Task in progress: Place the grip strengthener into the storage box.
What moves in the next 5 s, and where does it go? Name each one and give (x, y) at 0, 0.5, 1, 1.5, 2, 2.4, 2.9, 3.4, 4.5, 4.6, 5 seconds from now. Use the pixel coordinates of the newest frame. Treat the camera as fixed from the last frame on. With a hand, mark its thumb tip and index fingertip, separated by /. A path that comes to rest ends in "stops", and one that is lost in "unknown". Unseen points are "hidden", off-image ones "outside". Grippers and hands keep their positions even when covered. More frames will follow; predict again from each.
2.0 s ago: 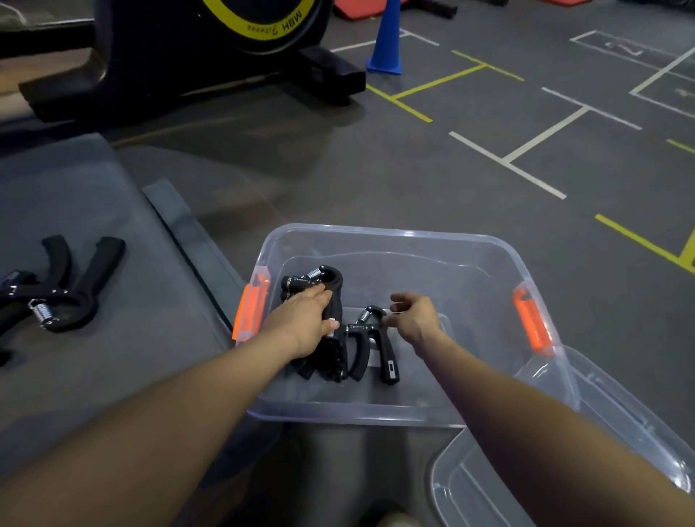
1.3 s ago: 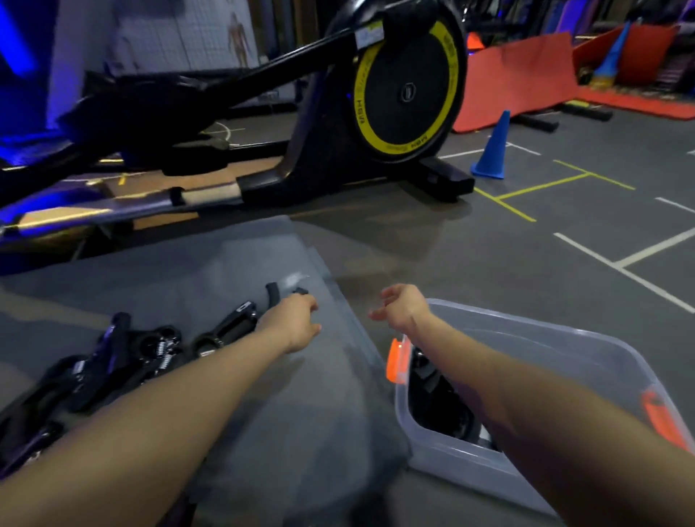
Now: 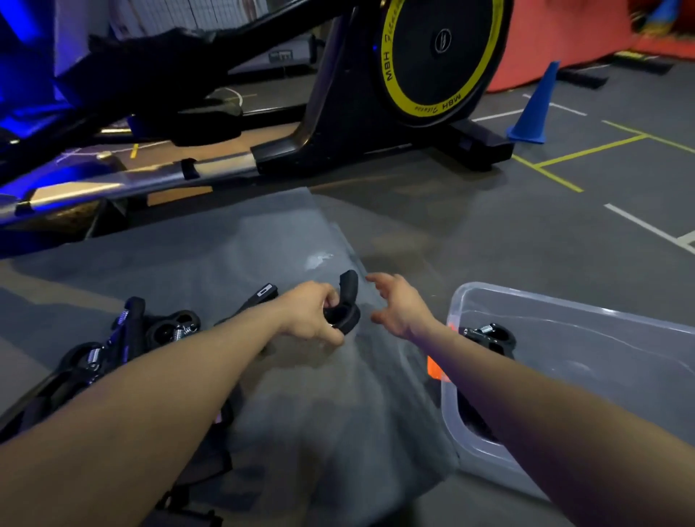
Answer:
black grip strengthener: (343, 304) (474, 283) (578, 290) (610, 346) (588, 380) (573, 391) (566, 397) (587, 423) stops
black grip strengthener: (255, 301) (255, 301) (255, 301) (255, 301) (255, 301) (255, 301) (255, 301) (255, 301) (257, 317) (261, 313) (297, 333)
left hand: (343, 343)/(337, 311) (485, 275)/(475, 281) (535, 331)/(524, 308) (546, 362)/(524, 337) (515, 333)/(520, 287) (508, 327)/(513, 280) (504, 327)/(512, 282) (505, 325)/(506, 284) (269, 334)/(238, 323) (271, 331)/(234, 319) (256, 326)/(262, 317)
right hand: (372, 316)/(367, 276) (474, 298)/(475, 286) (558, 327)/(562, 305) (591, 389)/(606, 370) (576, 410)/(590, 401) (560, 422)/(573, 414) (550, 427)/(566, 419) (559, 382)/(566, 368) (295, 319)/(304, 309) (299, 320)/(308, 311) (323, 319)/(331, 309)

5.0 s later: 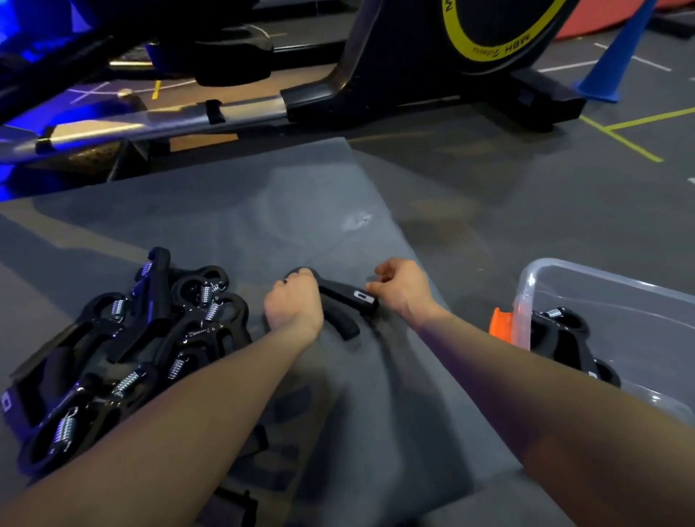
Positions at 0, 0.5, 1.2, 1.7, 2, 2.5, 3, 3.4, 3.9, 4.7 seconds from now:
black grip strengthener: (331, 299) (419, 278) (682, 356) (642, 385) (634, 394) (643, 417) stops
black grip strengthener: hidden hidden hidden hidden hidden hidden hidden (211, 483) (218, 473) (392, 329)
left hand: (293, 289)/(298, 280) (403, 271)/(416, 250) (634, 371)/(638, 301) (603, 389)/(576, 323) (604, 390)/(579, 323) (605, 381)/(573, 333) (436, 324)/(422, 285) (258, 407)/(250, 365) (230, 459)/(236, 417) (384, 309)/(376, 273)
right hand: (368, 287)/(376, 277) (441, 288)/(449, 263) outside (661, 406)/(661, 401) (644, 416)/(653, 403) (651, 383)/(649, 363) (474, 317)/(482, 290) (308, 360)/(319, 334) (247, 412)/(252, 392) (423, 317)/(435, 319)

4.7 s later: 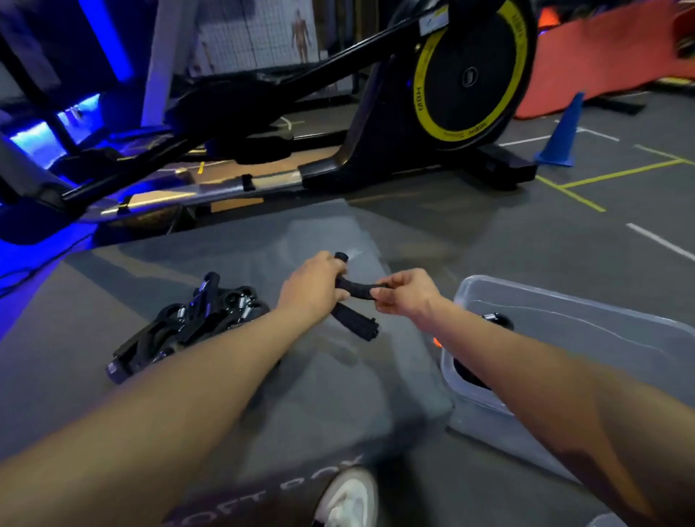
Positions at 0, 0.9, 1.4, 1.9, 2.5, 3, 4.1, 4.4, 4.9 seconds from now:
black grip strengthener: (350, 296) (491, 273) (560, 307) (569, 346) (548, 364) (543, 365) (528, 363) stops
left hand: (348, 288)/(344, 271) (483, 258)/(484, 261) (547, 294)/(560, 299) (533, 334)/(512, 308) (517, 366)/(507, 323) (518, 366)/(509, 325) (286, 312)/(279, 293) (235, 343)/(220, 327) (256, 361)/(239, 337)
right hand: (372, 296)/(376, 293) (524, 306)/(520, 284) (561, 329)/(559, 318) (563, 360)/(576, 352) (550, 382)/(557, 370) (542, 387)/(550, 373) (318, 318)/(327, 299) (280, 331)/(293, 317) (280, 332)/(294, 320)

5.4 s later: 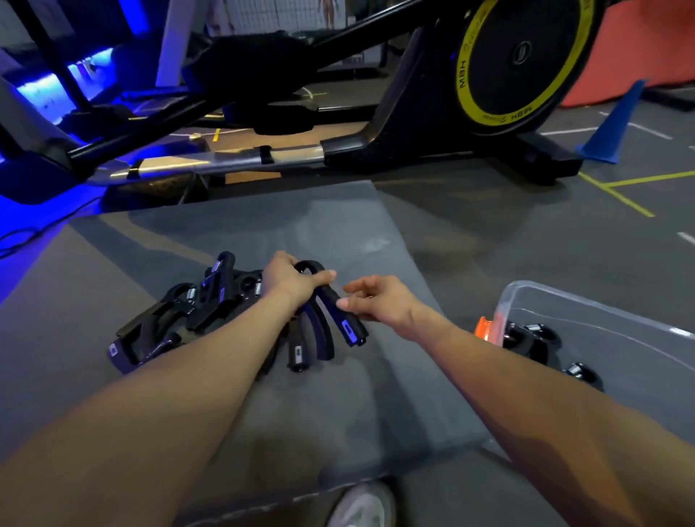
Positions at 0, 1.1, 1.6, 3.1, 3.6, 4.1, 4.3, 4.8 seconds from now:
black grip strengthener: (324, 308) (608, 380) (587, 393) (594, 403) (594, 403) (594, 403) (594, 403) hidden
black grip strengthener: (295, 342) hidden hidden (281, 330) (353, 265) (577, 275) (645, 321) (623, 384)
left hand: (336, 269)/(302, 268) (561, 390)/(548, 341) (556, 392)/(539, 339) (272, 356)/(262, 344) (341, 290)/(329, 280) (526, 299)/(510, 280) (580, 331)/(569, 307) (554, 385)/(544, 342)
right hand: (338, 306)/(343, 293) (618, 394)/(617, 382) (598, 400)/(600, 392) (315, 329)/(330, 312) (366, 283)/(383, 274) (541, 304)/(542, 302) (602, 347)/(607, 341) (623, 406)/(621, 399)

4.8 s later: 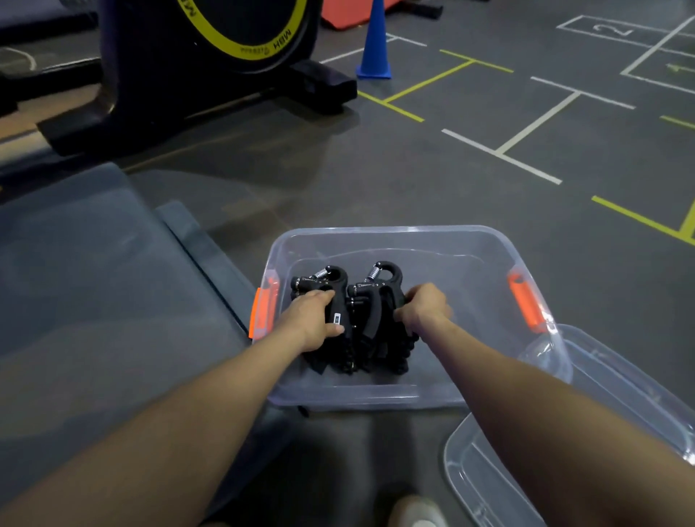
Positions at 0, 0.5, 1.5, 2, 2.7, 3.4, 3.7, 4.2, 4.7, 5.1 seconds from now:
black grip strengthener: (380, 304) (388, 319) stops
black grip strengthener: hidden hidden outside outside outside (174, 265) (299, 251) (374, 265) (422, 245) (439, 292)
left hand: (341, 326)/(329, 285) (264, 297)/(255, 267) outside outside outside (203, 289)/(209, 237) (323, 283)/(308, 233) (358, 278)/(354, 270) (418, 265)/(412, 267) (403, 316)/(384, 273)
right hand: (400, 315)/(400, 309) (293, 267)/(305, 239) outside outside outside (231, 271)/(219, 268) (311, 223)/(295, 240) (388, 252)/(377, 252) (428, 276)/(431, 254) (450, 316)/(449, 297)

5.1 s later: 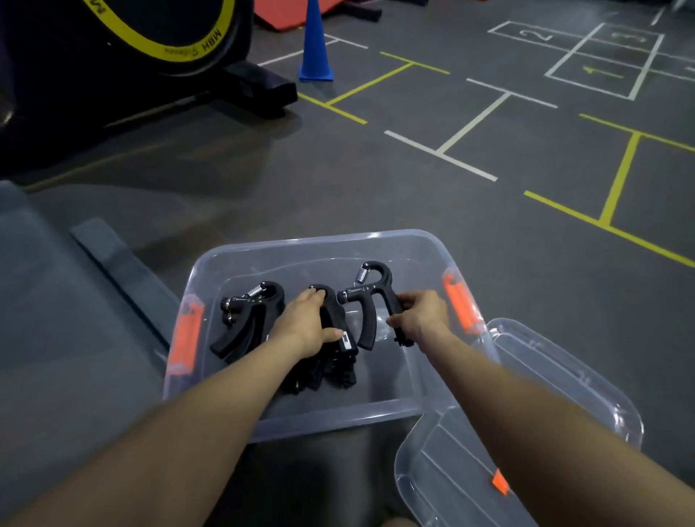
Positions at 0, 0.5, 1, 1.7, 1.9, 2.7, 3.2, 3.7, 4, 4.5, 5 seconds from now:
black grip strengthener: (375, 302) (375, 323) (377, 334) (358, 383) stops
black grip strengthener: hidden hidden hidden hidden hidden outside outside hidden outside outside (165, 321)
left hand: (341, 330)/(320, 286) (348, 346)/(328, 292) (348, 345)/(329, 292) (161, 308)/(154, 280) outside outside outside outside outside outside (175, 271)/(162, 270)
right hand: (389, 325)/(388, 305) (391, 345)/(390, 332) (390, 329)/(387, 322) (218, 272)/(239, 248) (30, 323)/(69, 285) outside outside outside outside (41, 362)/(52, 342) (239, 307)/(246, 253)

